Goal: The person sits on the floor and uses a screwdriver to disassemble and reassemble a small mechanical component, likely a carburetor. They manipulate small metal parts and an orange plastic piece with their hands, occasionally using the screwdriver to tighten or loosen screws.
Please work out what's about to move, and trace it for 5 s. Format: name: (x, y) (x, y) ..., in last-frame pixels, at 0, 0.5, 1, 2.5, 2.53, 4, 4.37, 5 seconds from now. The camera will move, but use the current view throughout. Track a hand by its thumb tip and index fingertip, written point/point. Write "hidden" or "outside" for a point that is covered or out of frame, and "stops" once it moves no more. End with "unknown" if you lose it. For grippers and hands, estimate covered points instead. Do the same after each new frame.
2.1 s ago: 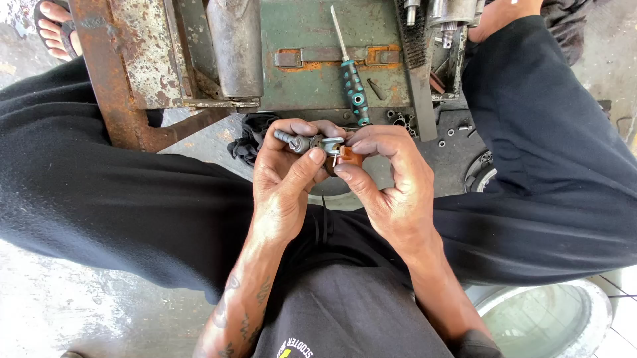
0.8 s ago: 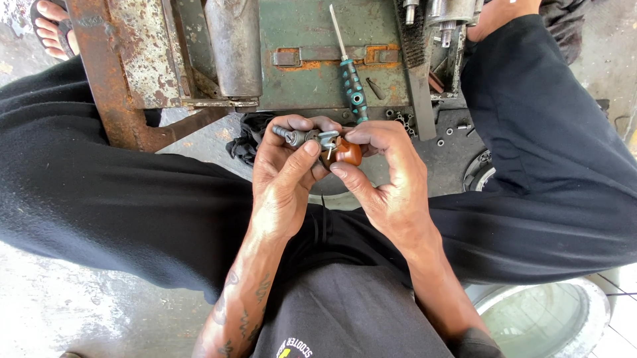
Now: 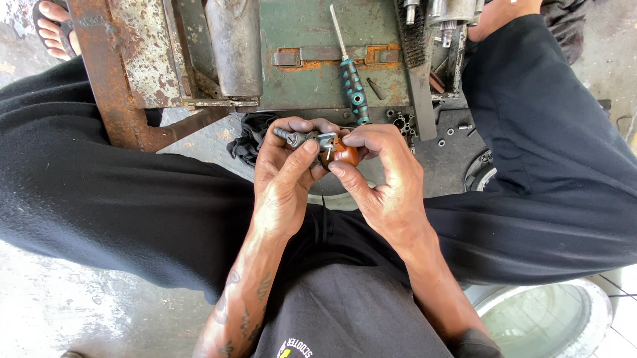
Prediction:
metal carburetor float cover with brown cap: (310, 139) (310, 139) (310, 139) (307, 134) (306, 134) (308, 135) (315, 140) (323, 156)
orange plastic float: (345, 153) (346, 153) (346, 154) (353, 150) (353, 149) (353, 149) (366, 145) (360, 150)
left hand: (311, 144)/(304, 128) (310, 145)/(305, 127) (309, 145)/(305, 126) (303, 142)/(300, 123) (303, 142)/(300, 123) (306, 143)/(301, 124) (314, 146)/(310, 129) (322, 147)/(336, 124)
right hand: (330, 166)/(350, 139) (329, 165)/(348, 140) (333, 164)/(352, 140) (337, 160)/(351, 137) (337, 160)/(352, 137) (338, 161)/(356, 130) (356, 157)/(369, 132) (346, 161)/(357, 135)

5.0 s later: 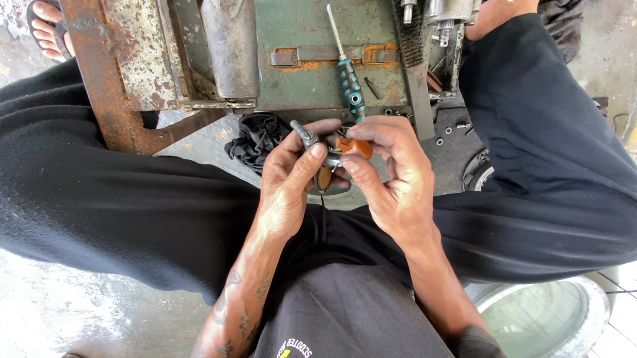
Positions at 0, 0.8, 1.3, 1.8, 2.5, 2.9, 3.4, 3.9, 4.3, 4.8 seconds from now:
left hand: (319, 147)/(333, 123) (328, 150)/(339, 138) stops
right hand: (344, 161)/(354, 134) (344, 158)/(351, 137) (342, 153)/(345, 137) stops

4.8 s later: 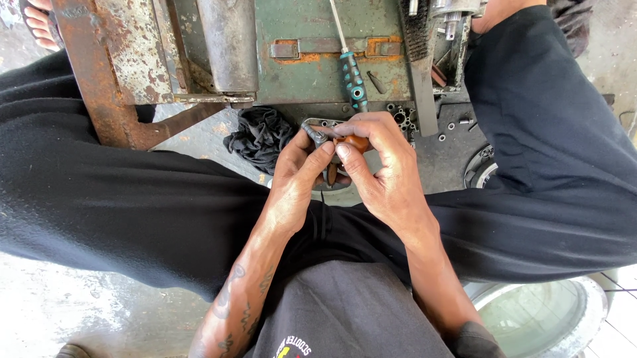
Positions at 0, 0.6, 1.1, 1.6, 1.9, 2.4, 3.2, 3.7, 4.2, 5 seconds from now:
metal carburetor float cover with brown cap: (325, 154) (325, 153) (326, 152) (325, 145) (321, 137) (316, 137) (312, 115) (315, 115) (313, 115) (310, 115)
orange plastic float: (356, 143) (355, 142) (360, 143) (374, 143) (374, 135) (356, 111) (348, 109) (344, 114) stops
left hand: (327, 143)/(338, 134) (328, 143)/(337, 133) (331, 146)/(339, 134) (325, 144)/(336, 127) (315, 145)/(331, 117) (297, 116)/(323, 120) (290, 107)/(320, 92) (294, 109)/(326, 91) (291, 110)/(323, 92) (296, 115)/(319, 92)
right hand: (342, 146)/(341, 130) (338, 145)/(338, 129) (343, 141)/(345, 131) (358, 141)/(358, 128) (374, 128)/(362, 118) (372, 84)/(344, 90) (339, 121)/(338, 88) (332, 125)/(337, 90) (331, 127)/(336, 94) (331, 127)/(332, 96)

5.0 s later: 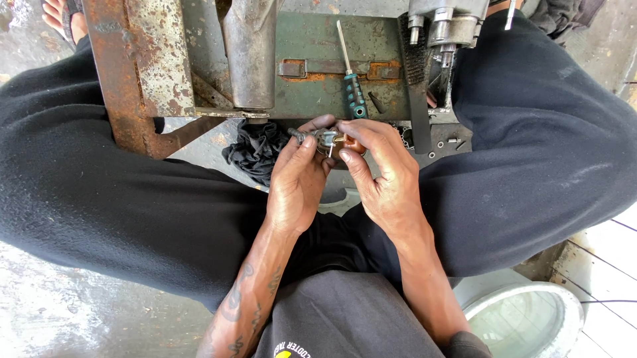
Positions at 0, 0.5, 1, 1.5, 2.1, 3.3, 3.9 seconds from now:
left hand: (307, 139)/(328, 118) (310, 138)/(329, 117) (315, 139)/(327, 116) (316, 138)/(326, 117) (318, 138)/(327, 118) (320, 139)/(323, 122) (316, 147)/(323, 119)
right hand: (341, 152)/(345, 125) (338, 153)/(343, 126) (336, 152)/(348, 135) (333, 154)/(344, 134) (332, 155)/(342, 137) (326, 157)/(337, 137) (335, 156)/(337, 134)

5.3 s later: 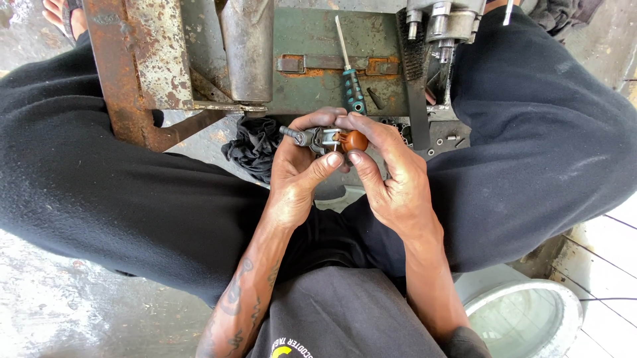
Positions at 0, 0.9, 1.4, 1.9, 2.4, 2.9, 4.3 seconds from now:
orange plastic float: (354, 141) (358, 140) (366, 135) (359, 143) (366, 138) (364, 138) (351, 142)
left hand: (338, 156)/(329, 119) (339, 155)/(328, 133) (320, 150)/(329, 135) (314, 147)/(326, 129) (315, 150)/(328, 120) (314, 138)/(331, 120) (307, 142)/(322, 122)
right hand: (350, 154)/(355, 116) (357, 150)/(361, 110) (366, 147)/(375, 111) (353, 154)/(362, 114) (368, 144)/(368, 116) (361, 145)/(365, 117) (345, 147)/(350, 124)

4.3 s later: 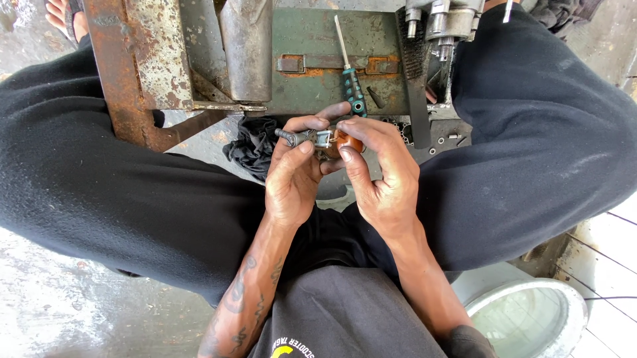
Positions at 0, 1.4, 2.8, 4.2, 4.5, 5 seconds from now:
metal carburetor float cover with brown cap: (312, 139) (307, 148) (316, 147) (211, 160) (224, 156) (255, 162)
orange plastic float: (348, 143) (331, 122) (262, 121) (262, 121) hidden hidden
left hand: (305, 144)/(320, 124) (314, 154)/(315, 138) (305, 161)/(322, 137) (178, 163)/(202, 145) (191, 154)/(218, 140) (227, 151)/(255, 146)
right hand: (343, 148)/(348, 126) (328, 150)/(349, 138) (338, 153)/(356, 123) (283, 161)/(277, 138) (288, 123)/(295, 112) (286, 123)/(301, 123)

